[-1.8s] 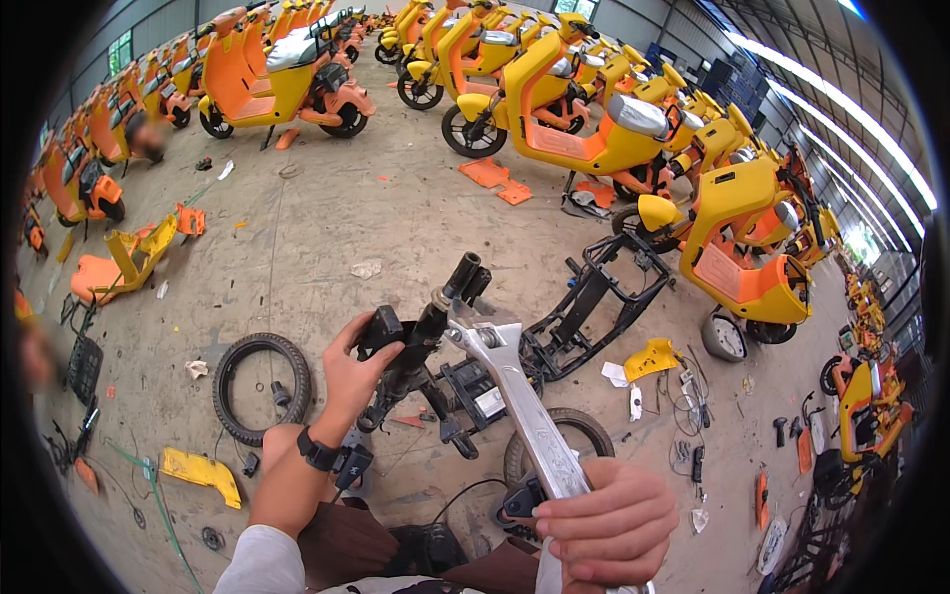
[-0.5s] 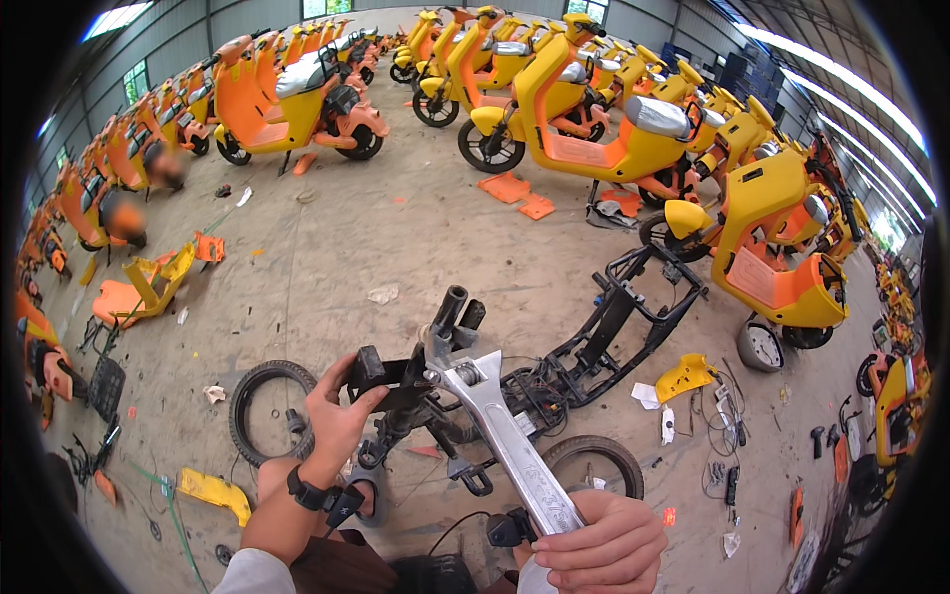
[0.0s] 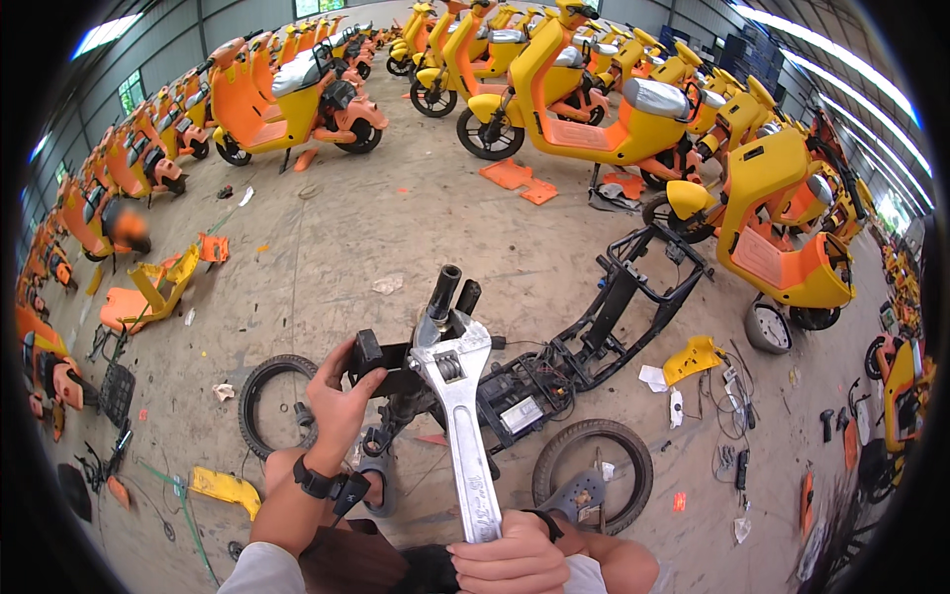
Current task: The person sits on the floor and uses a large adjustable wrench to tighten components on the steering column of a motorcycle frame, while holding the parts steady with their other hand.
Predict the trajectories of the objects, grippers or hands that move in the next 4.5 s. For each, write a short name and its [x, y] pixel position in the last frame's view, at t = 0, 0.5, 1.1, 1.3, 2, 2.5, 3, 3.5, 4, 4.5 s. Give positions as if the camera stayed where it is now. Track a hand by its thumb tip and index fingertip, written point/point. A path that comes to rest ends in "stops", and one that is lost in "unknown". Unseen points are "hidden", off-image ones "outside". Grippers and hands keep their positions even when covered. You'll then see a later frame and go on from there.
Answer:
large silver adjustable wrench: [469, 453] [468, 460] [503, 459] [464, 472] [412, 454] [415, 458] [383, 429] [333, 384] [317, 346] [299, 340]
right hand: outside/[471, 592] [450, 577]/[452, 548] [520, 563]/[511, 524] [441, 568]/[447, 541] [371, 523]/[380, 514] [362, 547]/[378, 524] [311, 503]/[324, 490] [254, 440]/[256, 427] [237, 368]/[228, 352] [217, 350]/[213, 339]

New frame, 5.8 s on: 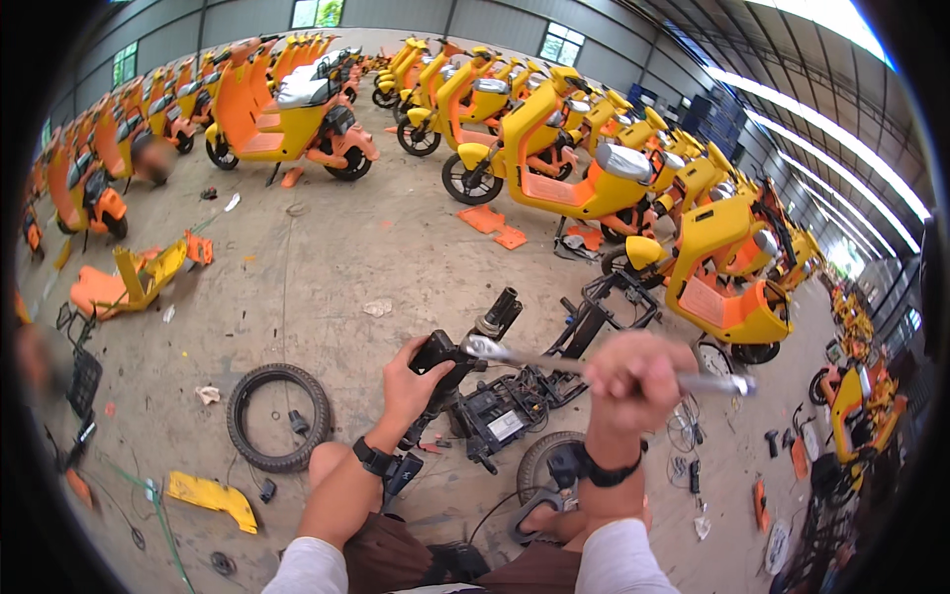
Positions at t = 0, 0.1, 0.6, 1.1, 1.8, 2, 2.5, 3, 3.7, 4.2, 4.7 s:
large silver adjustable wrench: [586, 370] [600, 405] [596, 398] [579, 389] [546, 402] [548, 405] [508, 420] [486, 415] [511, 416] [492, 416] [462, 403]
left hand: [451, 365]/[428, 339] [453, 365]/[431, 338] [437, 371]/[413, 344] [431, 374]/[405, 344] [427, 374]/[404, 343] [431, 370]/[406, 340] [442, 367]/[418, 340] [445, 365]/[424, 340] [484, 382]/[517, 397] [475, 384]/[497, 402] [434, 349]/[427, 342]
right hand: [647, 368]/[632, 380] [685, 422]/[664, 429] [667, 474]/[653, 462] [652, 454]/[637, 445] [598, 485]/[590, 475] [583, 486]/[574, 474] [484, 483]/[490, 469] [448, 474]/[459, 461] [479, 510]/[487, 477] [454, 508]/[463, 474] [418, 466]/[416, 448]

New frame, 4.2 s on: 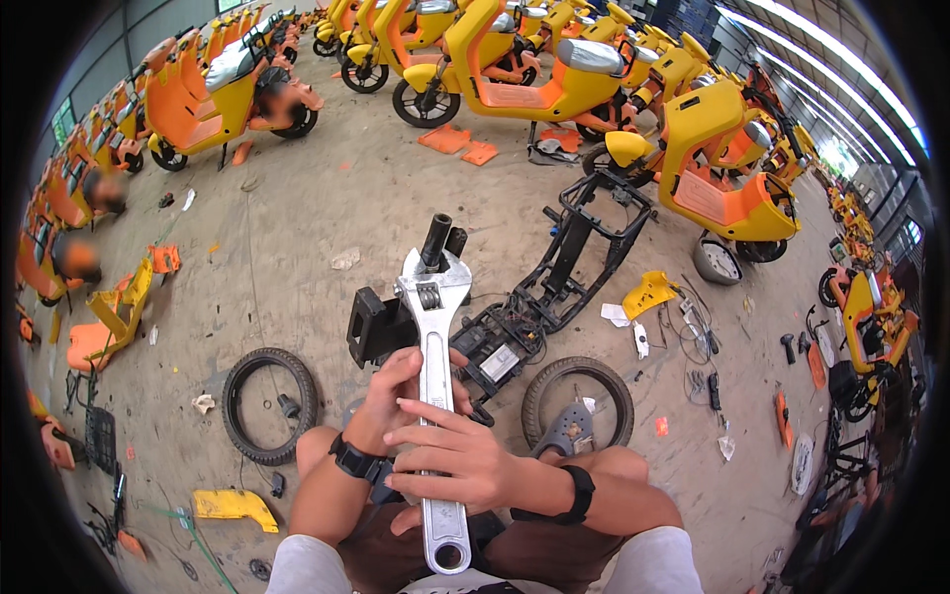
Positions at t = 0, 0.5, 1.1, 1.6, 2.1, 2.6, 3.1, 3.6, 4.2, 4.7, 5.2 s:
large silver adjustable wrench: [436, 394] [389, 388] [305, 239] [210, 193] [473, 407] [495, 428] [516, 375] [494, 377] [470, 375] [458, 377] [376, 365]
left hand: [413, 353]/[450, 366] [366, 313]/[363, 304] [392, 320]/[361, 292] [382, 319]/[367, 300] [400, 319]/[372, 296] [386, 322]/[355, 302] [382, 325]/[351, 305] stops
right hand: [404, 520]/[404, 480] [354, 473]/[343, 456] [225, 238]/[229, 233] [229, 208]/[237, 206] [580, 391]/[555, 394] [526, 541]/[528, 515] [538, 495]/[535, 466] [508, 503]/[501, 473] [472, 503]/[468, 469] [446, 504]/[443, 467] [333, 457]/[314, 434]

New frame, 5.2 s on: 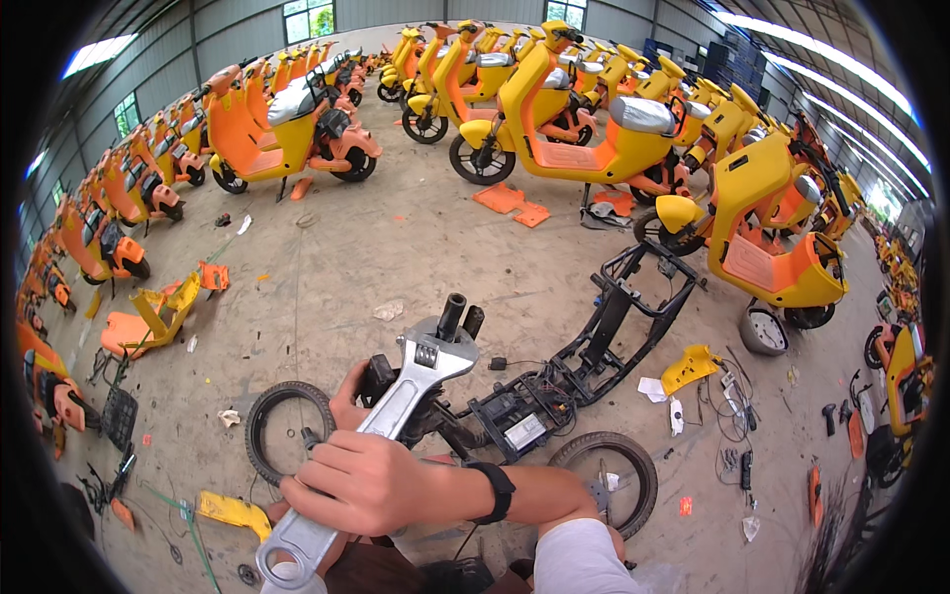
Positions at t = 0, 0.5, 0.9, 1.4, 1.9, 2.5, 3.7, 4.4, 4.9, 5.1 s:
large silver adjustable wrench: [371, 434] [370, 419] [360, 409] [332, 338] [346, 325] [347, 340] [328, 339] [328, 345] [330, 340] [335, 354]
left hand: [399, 387]/[372, 362] [397, 399]/[367, 364] [391, 389]/[365, 359] [408, 384]/[379, 359] [348, 357]/[339, 335] [329, 352]/[315, 345] [303, 356]/[298, 345] [311, 357]/[306, 350] [304, 355]/[298, 348] [317, 364]/[309, 356]
right hand: [318, 502]/[302, 481] [312, 483]/[284, 458] [296, 479]/[287, 459] [250, 348]/[254, 337] [272, 333]/[274, 321] [271, 360]/[274, 343] [591, 374]/[567, 376] unknown

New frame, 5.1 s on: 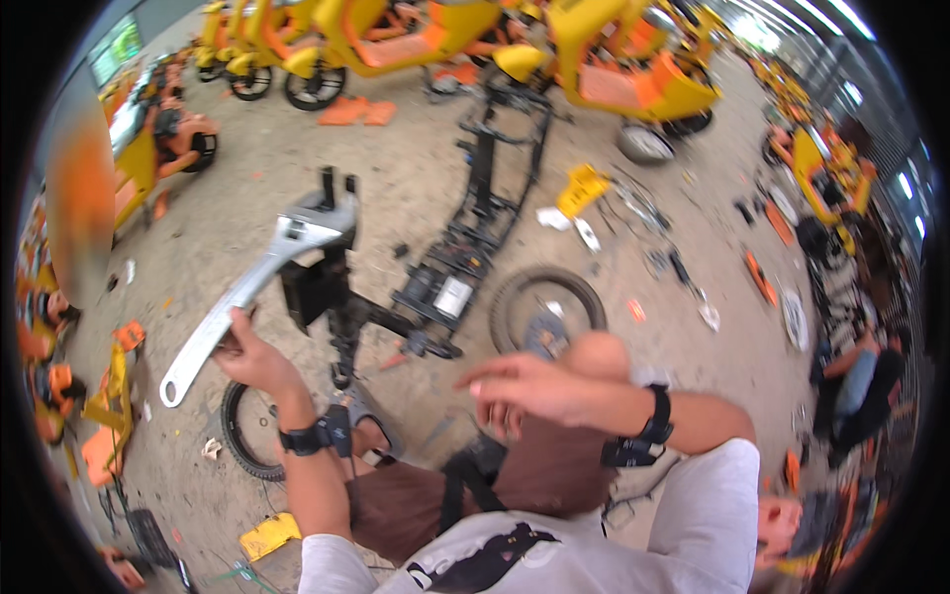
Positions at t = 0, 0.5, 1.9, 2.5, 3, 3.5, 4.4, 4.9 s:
large silver adjustable wrench: [242, 294] [251, 301] [208, 327] [363, 313] [455, 316] [455, 341] [471, 331] [448, 329]
left hand: [231, 312]/[222, 312] [228, 317]/[210, 319] [121, 336]/[151, 365] [229, 291]/[268, 328] [346, 443]/[331, 377] [457, 421]/[477, 422] [272, 305]/[267, 296] [296, 308]/[278, 296]
right hand: [479, 388]/[462, 387] [431, 384]/[420, 396] [416, 377]/[406, 386] [375, 350]/[359, 299] [481, 281]/[456, 273] [449, 335]/[434, 334] [445, 344]/[458, 348] [428, 346]/[432, 339]

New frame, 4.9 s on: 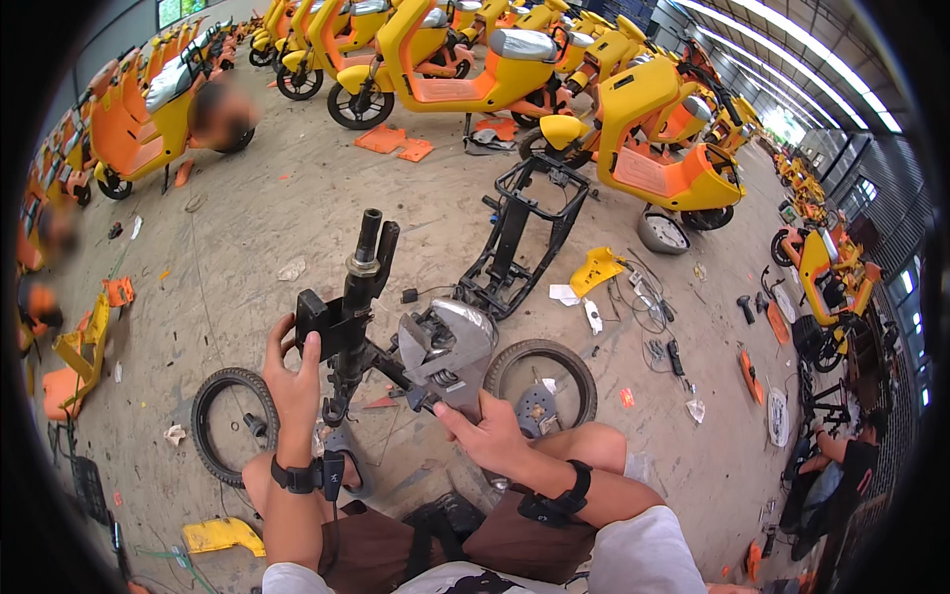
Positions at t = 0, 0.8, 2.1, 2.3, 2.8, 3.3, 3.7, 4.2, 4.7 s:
large silver adjustable wrench: [463, 394] [488, 311] [455, 311] [448, 369] [469, 367] [479, 300] [472, 287] [452, 305] [426, 367]
left hand: [312, 334]/[295, 315] [336, 330]/[308, 310] stops
right hand: [442, 407]/[444, 399] [468, 319]/[477, 298] [437, 321]/[455, 289] [425, 360]/[436, 325] [464, 382]/[445, 321] [450, 324]/[458, 277] [440, 305]/[449, 263] [431, 315]/[451, 281] [403, 361]/[425, 322]

